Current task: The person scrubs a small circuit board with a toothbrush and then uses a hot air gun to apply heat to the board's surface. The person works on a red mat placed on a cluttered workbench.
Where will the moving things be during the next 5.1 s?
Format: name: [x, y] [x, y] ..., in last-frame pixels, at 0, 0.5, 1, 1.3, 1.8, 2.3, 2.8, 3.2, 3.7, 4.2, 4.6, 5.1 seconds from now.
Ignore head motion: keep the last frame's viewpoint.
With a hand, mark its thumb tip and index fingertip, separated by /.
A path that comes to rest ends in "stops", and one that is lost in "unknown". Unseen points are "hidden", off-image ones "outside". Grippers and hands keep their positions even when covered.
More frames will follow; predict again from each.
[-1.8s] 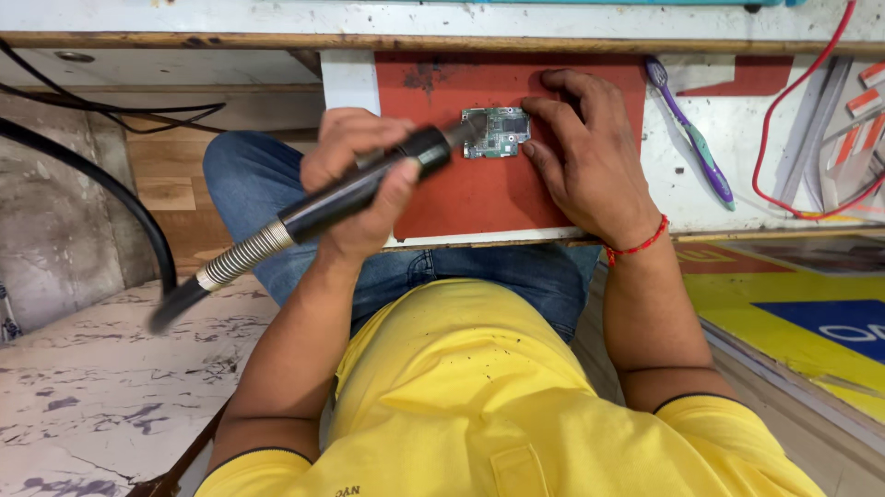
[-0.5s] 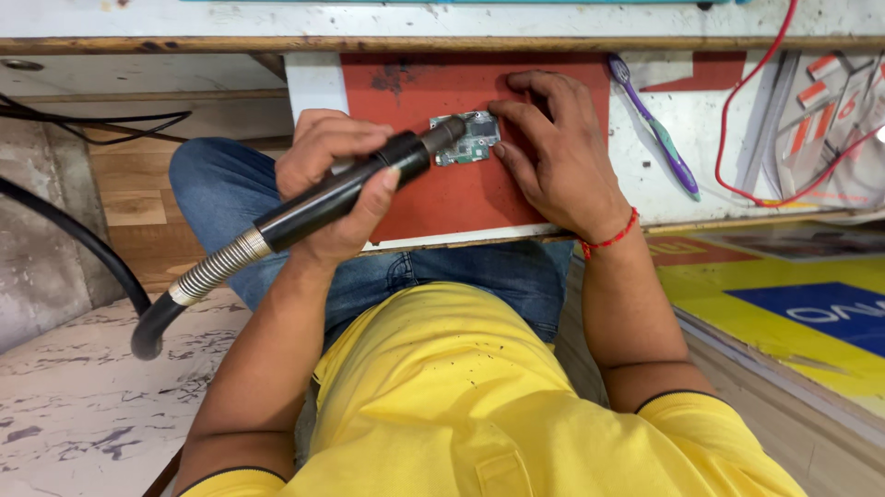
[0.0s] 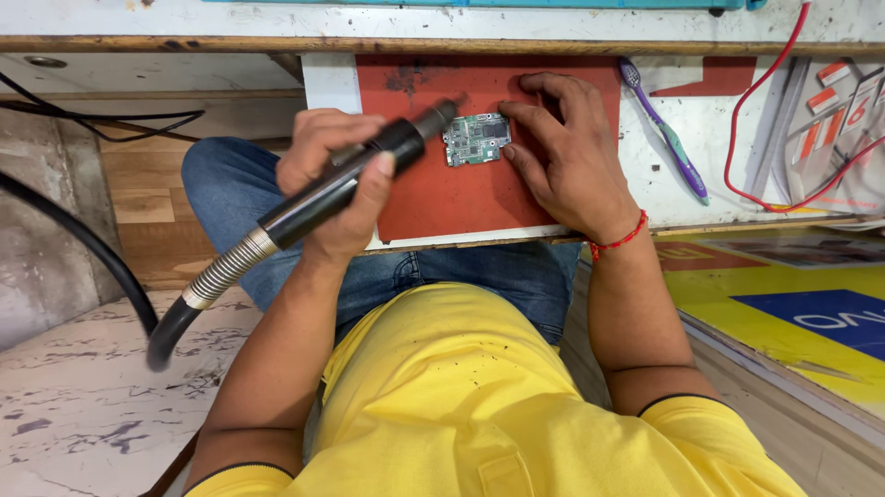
black hot air gun: [332, 192] [340, 191] [344, 186] [333, 182] [343, 193] [347, 201] [343, 200] [355, 207] [345, 205] [354, 210] [330, 192] [345, 200]

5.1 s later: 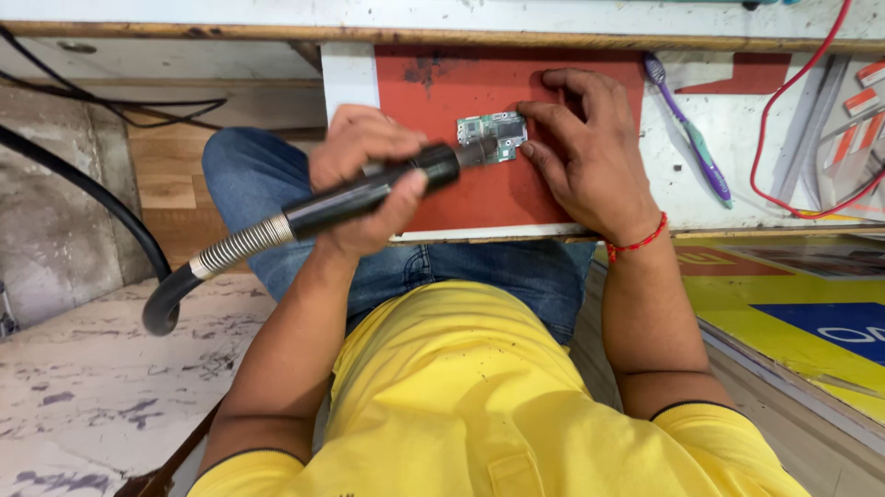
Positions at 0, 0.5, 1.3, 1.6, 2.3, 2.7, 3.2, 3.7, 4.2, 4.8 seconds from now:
right hand: [528, 144]/[526, 104] [532, 141]/[532, 99] [521, 154]/[517, 116] [516, 158]/[512, 117] [529, 142]/[523, 101] [526, 148]/[521, 106] [530, 147]/[526, 103] stops

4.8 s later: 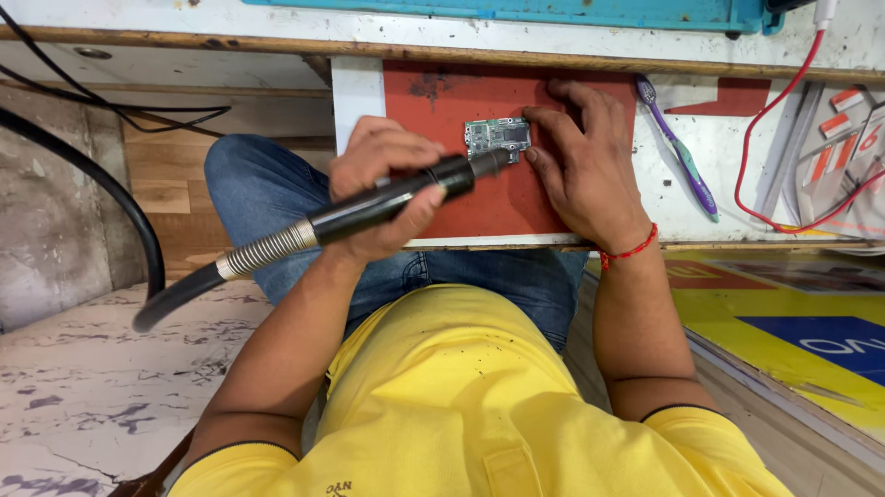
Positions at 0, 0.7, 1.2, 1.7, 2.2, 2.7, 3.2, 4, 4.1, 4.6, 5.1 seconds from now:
black hot air gun: [383, 203] [367, 188] [362, 188] [364, 183] [380, 187] [389, 206] [387, 202] [364, 182] [382, 191] [379, 181] [378, 184]
small green circuit board: [496, 139] [496, 140] [496, 140] [496, 140] [501, 138] [501, 143] [498, 130] [489, 124] [492, 129] [493, 129] [492, 119]
left hand: [435, 180]/[422, 152] [419, 173]/[409, 142] [419, 169]/[409, 143] [428, 167]/[418, 146] [438, 178]/[426, 153] [438, 182]/[424, 157] [440, 180]/[427, 155] [422, 161]/[412, 145] stops
right hand: [530, 152]/[530, 111] [643, 422]/[631, 404] [690, 175]/[713, 183] [542, 167]/[538, 120] [530, 153]/[531, 118] [534, 150]/[535, 115] [530, 143]/[533, 113] [523, 129]/[519, 98] [522, 130]/[518, 98] [522, 127]/[515, 97] [522, 122]/[514, 90]

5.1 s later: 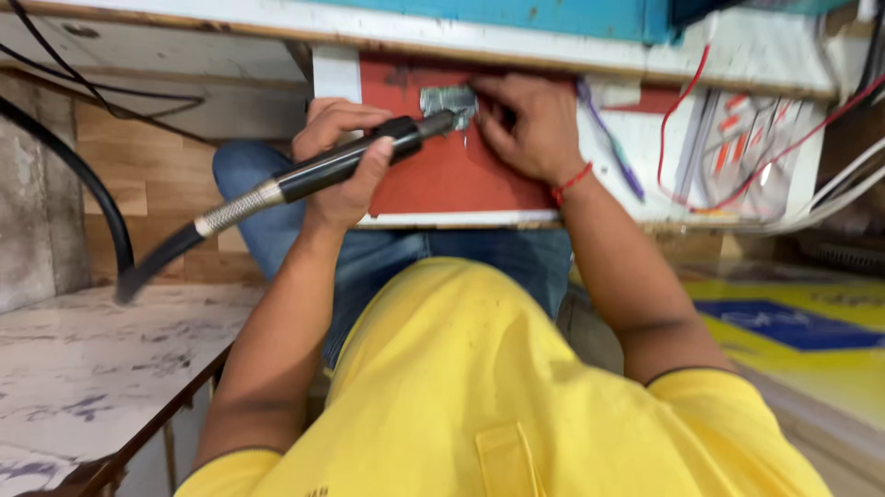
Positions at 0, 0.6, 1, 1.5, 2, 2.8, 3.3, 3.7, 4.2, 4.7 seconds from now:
black hot air gun: [343, 164] [320, 153] [334, 166] [344, 168] [344, 170] [331, 163] [330, 160] [349, 180] [351, 175] [351, 182]
left hand: [390, 144]/[380, 127] [372, 130]/[365, 114] [376, 136]/[369, 122] [390, 142]/[378, 125] [387, 144]/[377, 128] [379, 140]/[368, 128] [383, 140]/[371, 127] [395, 148]/[383, 134] stops
right hand: [478, 115]/[470, 85] [522, 111]/[521, 83] [632, 94]/[654, 60] [481, 130]/[480, 84] [478, 127]/[471, 86] [491, 122]/[479, 89] [483, 130]/[470, 94] [483, 126]/[477, 91] stops

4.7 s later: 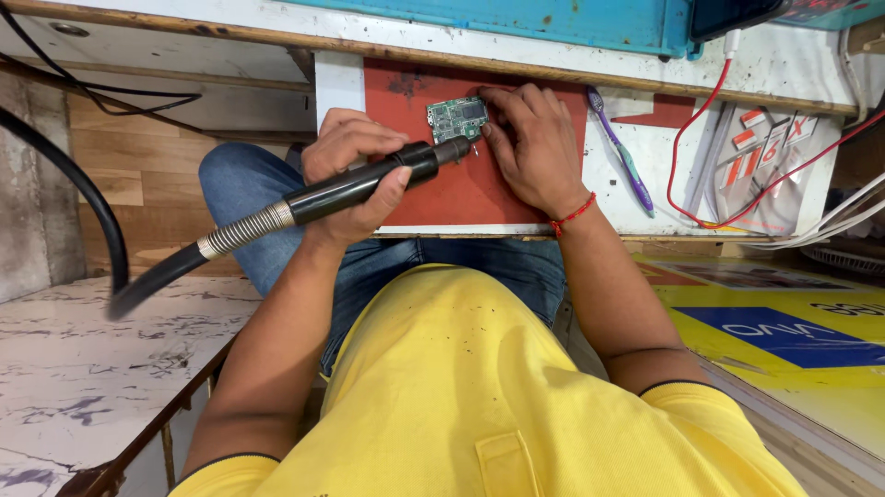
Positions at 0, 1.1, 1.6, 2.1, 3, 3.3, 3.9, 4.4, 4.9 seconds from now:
black hot air gun: [354, 189] [343, 174] [352, 174] [329, 163] [339, 176] [336, 174] [334, 174] [338, 170] [335, 167]
left hand: [400, 156]/[387, 139] [406, 159]/[389, 139] [406, 155]/[390, 132] [382, 138]/[372, 123] [391, 149]/[381, 134] [391, 154]/[382, 141] [388, 155]/[382, 144] [394, 150]/[385, 136] [394, 150]/[385, 134]
right hand: [488, 126]/[483, 92] [487, 136]/[482, 105] [483, 143]/[481, 108] [481, 154]/[485, 95] [481, 137]/[473, 96] stops

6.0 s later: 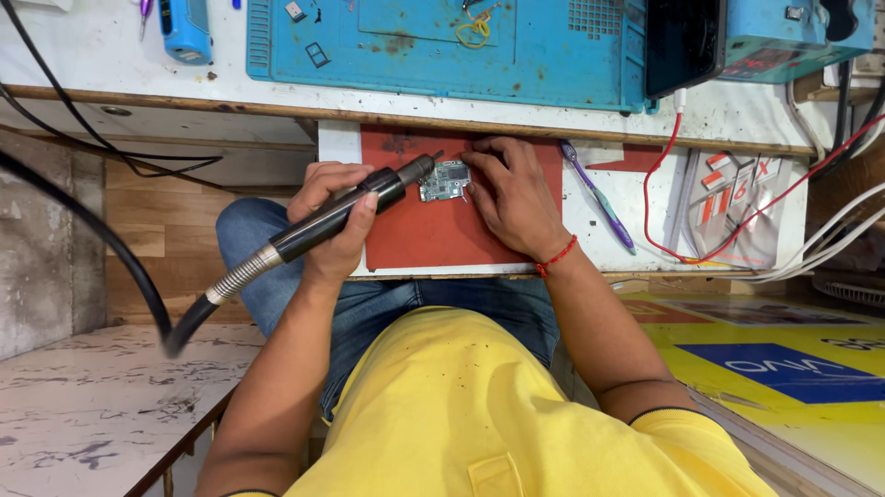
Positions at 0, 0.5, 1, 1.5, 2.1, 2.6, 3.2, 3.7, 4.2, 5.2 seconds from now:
black hot air gun: [332, 220] [336, 221] [332, 219] [329, 223] [335, 223] [329, 219] [350, 237] [344, 233] [351, 234] [361, 237]
left hand: [386, 207]/[377, 192] [385, 207]/[377, 195] [379, 202]/[371, 190] [372, 203]/[367, 191] [384, 208]/[377, 194] [377, 204]/[366, 187] [390, 209]/[379, 194] [380, 201]/[371, 189] [391, 210]/[380, 194] [404, 214]/[394, 195]

